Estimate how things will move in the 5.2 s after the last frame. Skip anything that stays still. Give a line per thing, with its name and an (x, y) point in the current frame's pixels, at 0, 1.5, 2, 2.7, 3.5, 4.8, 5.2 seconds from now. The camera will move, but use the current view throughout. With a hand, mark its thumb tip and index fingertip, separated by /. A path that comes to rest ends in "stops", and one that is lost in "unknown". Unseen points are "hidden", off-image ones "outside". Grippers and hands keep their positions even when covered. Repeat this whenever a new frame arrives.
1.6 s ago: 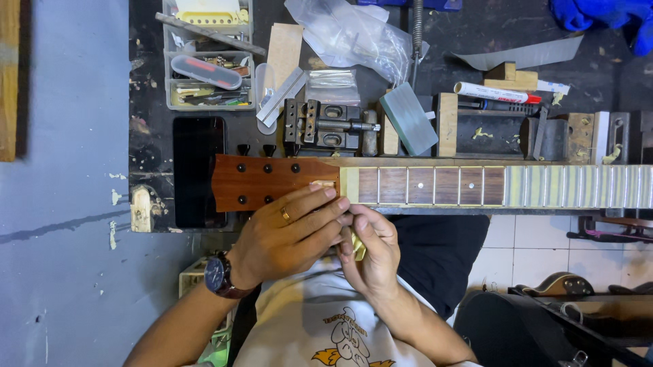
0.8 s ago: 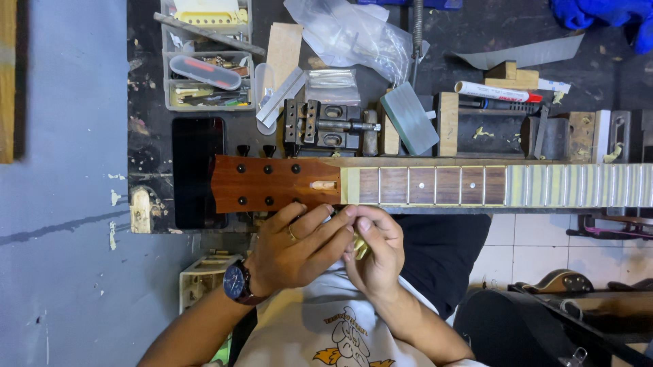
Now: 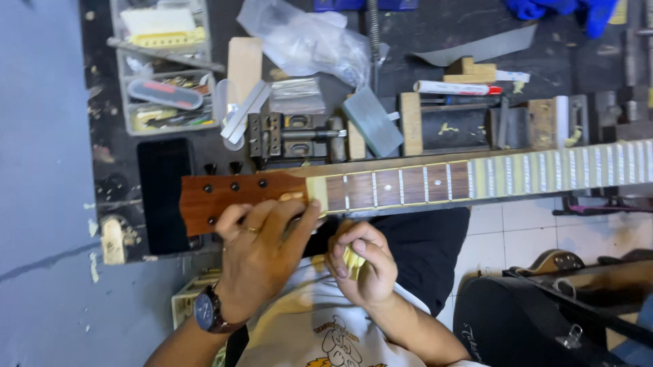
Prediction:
crumpled wad of masking tape: (353, 262) (403, 288) (399, 311) hidden hidden hidden hidden
strip of masking tape: (481, 177) (481, 177) (481, 177) (481, 177) (481, 177) (465, 186) (519, 170)
left hand: (312, 216)/(318, 208) (392, 315)/(407, 304) (412, 340)/(425, 316) (410, 349)/(450, 302) (463, 276)/(462, 260) (472, 269)/(464, 261) (481, 202)/(464, 223)
right hand: (355, 244)/(342, 244) (426, 269)/(395, 283) (446, 243)/(417, 237) (466, 346)/(488, 290) (462, 213)/(456, 212) (457, 217)/(456, 227) (468, 220)/(462, 224)

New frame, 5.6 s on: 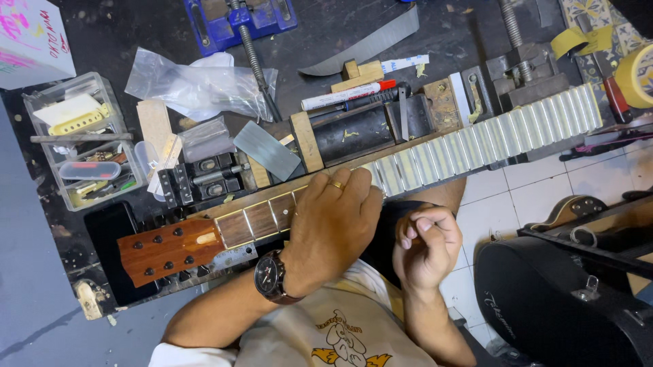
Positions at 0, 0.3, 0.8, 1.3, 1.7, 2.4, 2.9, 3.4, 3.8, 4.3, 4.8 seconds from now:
crumpled wad of masking tape: hidden hidden hidden (320, 219) (336, 255) (349, 254) hidden hidden hidden (347, 126) (357, 138)
strip of masking tape: (390, 175) (390, 175) (390, 175) (390, 175) (390, 175) (390, 175) (395, 173) (386, 156) (383, 134) (373, 151) (379, 146)
left hand: (369, 194)/(365, 203) (353, 163)/(349, 174) (333, 54)/(334, 72) (349, 224)/(336, 229) (375, 247)/(359, 247) (382, 238)/(378, 227) (386, 201)/(387, 221) (372, 145)/(363, 161) (350, 104)/(361, 101) (360, 138)/(355, 132) (379, 151)/(380, 157)
right hand: (420, 221)/(414, 220) (421, 220)/(415, 217) (404, 215)/(399, 213) (401, 199)/(398, 203) (399, 193)/(396, 205) (397, 196)/(395, 207) (415, 221)/(409, 225) (407, 200)/(405, 206) (406, 192)/(403, 198) (403, 193)/(400, 183) (406, 193)/(403, 181)

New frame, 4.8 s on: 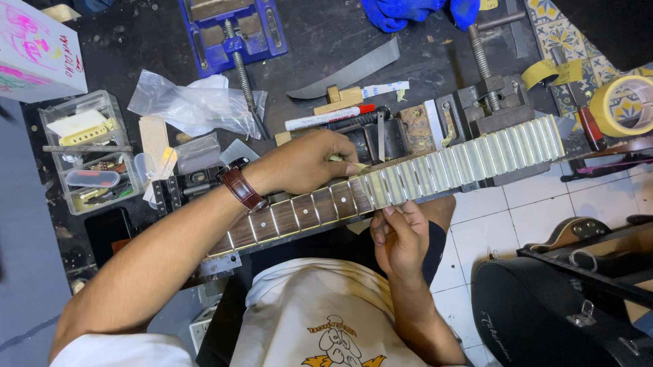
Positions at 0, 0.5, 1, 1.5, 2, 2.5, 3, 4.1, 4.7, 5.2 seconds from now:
crumpled wad of masking tape: (336, 159) (340, 104) (329, 163) (318, 222) (308, 280) (319, 280) (323, 280) (362, 260) (368, 264) (372, 268)
strip of masking tape: (356, 167) (363, 97) hidden hidden hidden hidden hidden hidden hidden hidden
strip of masking tape: (377, 190) (377, 190) (377, 190) (374, 176) (343, 268) hidden hidden hidden hidden hidden
left hand: (355, 172)/(358, 177) (362, 108)/(348, 128) (359, 166)/(351, 177) (363, 181)/(363, 181) (334, 278)/(317, 284) (321, 286)/(331, 281) (319, 284)/(336, 282) (357, 257)/(369, 263) (358, 277)/(386, 258) (369, 260)/(383, 245)
right hand: (388, 211)/(386, 199) (389, 208)/(393, 222) (388, 210)/(388, 196) (386, 210)/(386, 201) (385, 211)/(384, 212) (397, 224)/(403, 219) (392, 189)/(396, 184) (372, 296)/(383, 270) (409, 223)/(407, 209) (373, 288)/(386, 240)

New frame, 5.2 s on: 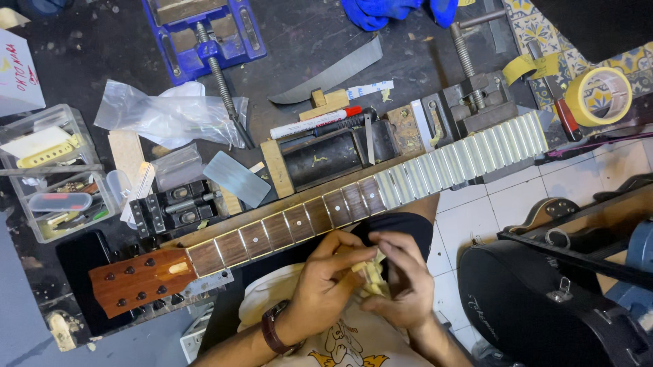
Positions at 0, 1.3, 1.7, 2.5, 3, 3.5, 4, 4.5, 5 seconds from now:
crumpled wad of masking tape: (369, 275) (349, 300) (351, 297) hidden hidden hidden hidden (328, 206) hidden
strip of masking tape: (387, 190) (387, 190) (387, 190) (387, 195) (384, 182) (386, 176) (376, 169) hidden hidden
left hand: (366, 267)/(379, 250) (367, 286)/(361, 285) (367, 286)/(370, 258) (392, 262)/(393, 243) (392, 212)/(387, 221) (386, 194)/(379, 198) (363, 120)/(344, 130) (343, 166)/(341, 160) (371, 165)/(369, 160)
right hand: (372, 295)/(381, 245) (394, 210)/(393, 214) (398, 212)/(396, 215) (399, 216)/(395, 220) (432, 234)/(425, 235) (429, 228)/(424, 231) (413, 220)/(412, 216) (396, 195)/(403, 190) (385, 132)/(393, 137)

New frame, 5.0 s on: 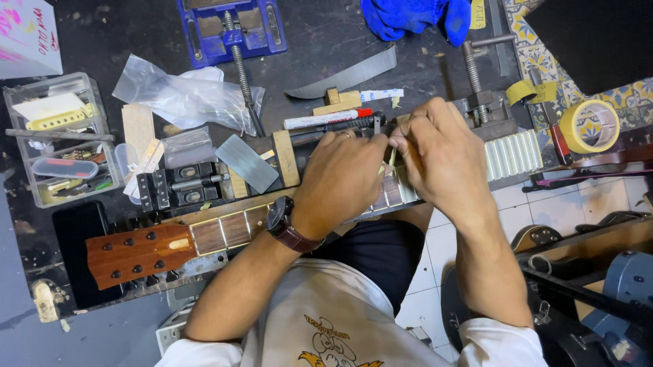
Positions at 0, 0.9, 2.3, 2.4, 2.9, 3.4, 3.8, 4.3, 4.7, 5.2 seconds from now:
crumpled wad of masking tape: hidden hidden (344, 292) (344, 293) (347, 290) (351, 289) (358, 292) (364, 294) (384, 259) (389, 249)
strip of masking tape: hidden hidden (406, 188) (406, 188) (406, 188) (406, 188) (405, 187) (405, 182) (409, 183) (406, 222)
left hand: (377, 165)/(376, 159) (380, 133)/(384, 130) (353, 299)/(371, 301) (360, 297)/(373, 301) (366, 291)/(374, 298) (366, 293)/(378, 296) (371, 296)/(387, 299) (379, 298)/(392, 300) (407, 261)/(416, 259) (403, 240)/(407, 248)
right hand: (395, 133)/(402, 138) (433, 172)/(429, 167) (400, 172)/(370, 170) (400, 172)/(370, 169) (401, 172)/(387, 169) (400, 169)/(396, 169) (397, 168)/(401, 176) (402, 155)/(412, 162) (424, 198)/(430, 206) (411, 256)/(406, 250)

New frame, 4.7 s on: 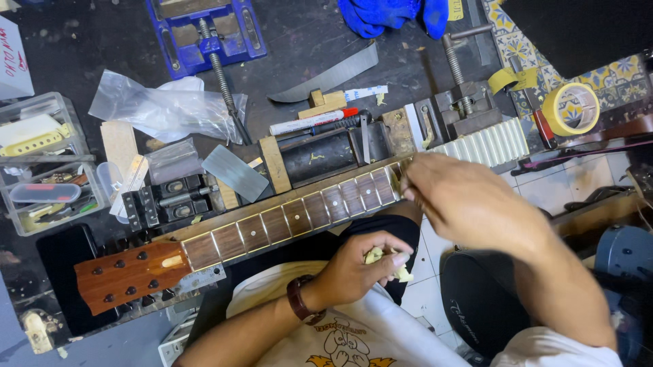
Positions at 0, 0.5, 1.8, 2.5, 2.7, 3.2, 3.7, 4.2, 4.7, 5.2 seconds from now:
crumpled wad of masking tape: (380, 257) (384, 246) (378, 246) (383, 241) (385, 238) (393, 254) (380, 264) (372, 269) (370, 274) (378, 273)
strip of masking tape: (398, 179) (398, 217) hidden hidden hidden hidden hidden hidden hidden hidden
strip of masking tape: hidden (393, 185) (395, 187) (392, 179) (389, 174) (411, 225) hidden hidden hidden hidden
left hand: (402, 257)/(411, 254) (396, 236)/(401, 244) (395, 237)/(398, 238) (398, 234)/(397, 239) (405, 226)/(404, 235) (407, 248)/(424, 233) (396, 257)/(408, 265) (389, 265)/(375, 275) (386, 271)/(378, 279) (396, 270)/(396, 281)
right hand: (414, 192)/(421, 200) (405, 251)/(401, 245) (401, 206)/(399, 208) (401, 197)/(397, 197) (400, 184)/(398, 188) (419, 234)/(423, 230) (427, 252)/(428, 242) (386, 230)/(383, 207) (380, 244)/(385, 213) (411, 218)/(410, 205)

